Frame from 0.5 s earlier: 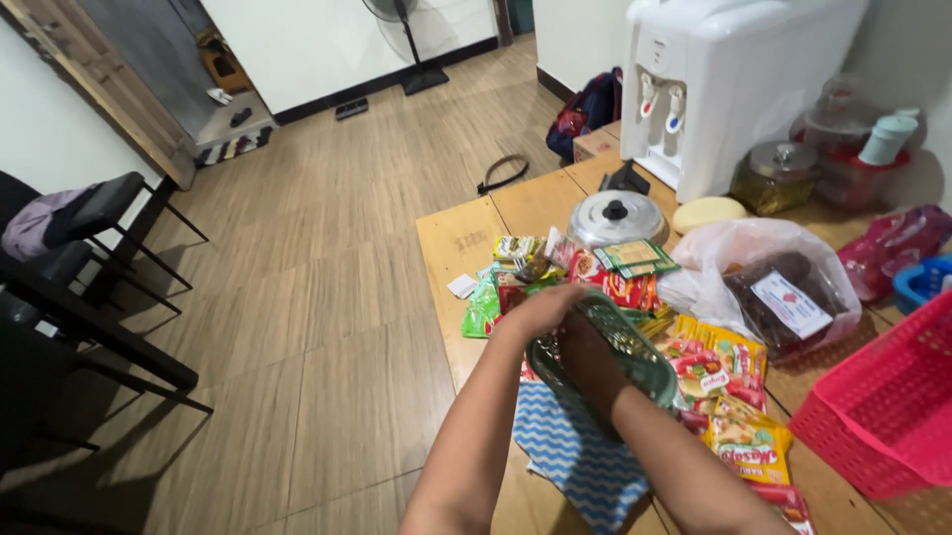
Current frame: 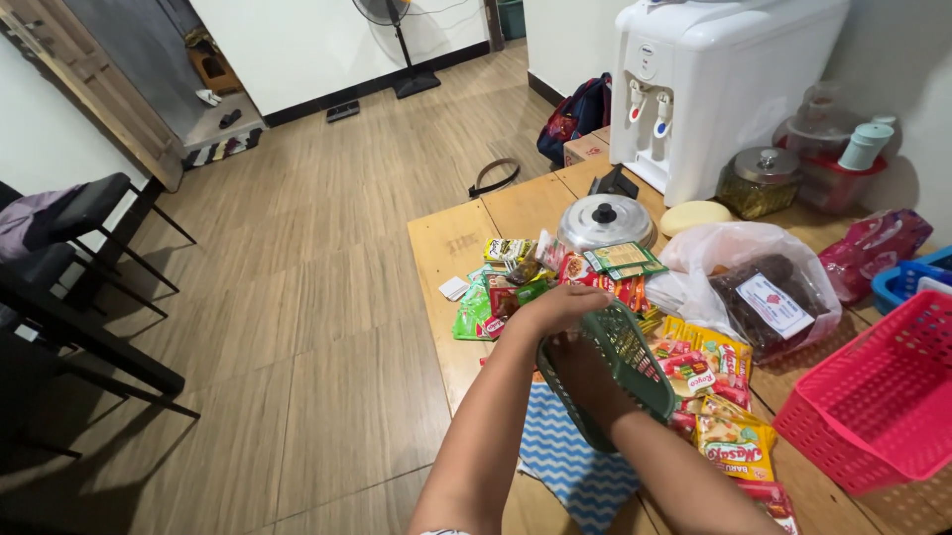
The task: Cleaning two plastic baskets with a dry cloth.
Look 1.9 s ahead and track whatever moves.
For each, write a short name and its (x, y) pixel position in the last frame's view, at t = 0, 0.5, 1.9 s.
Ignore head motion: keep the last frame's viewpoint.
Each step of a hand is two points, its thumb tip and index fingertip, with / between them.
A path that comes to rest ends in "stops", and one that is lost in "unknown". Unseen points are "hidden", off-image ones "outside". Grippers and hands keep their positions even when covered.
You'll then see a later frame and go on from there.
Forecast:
small white wiping cloth: (564, 337) (586, 337) (608, 357)
right hand: (550, 344)/(549, 336) (591, 346)/(592, 336) (601, 380)/(608, 372)

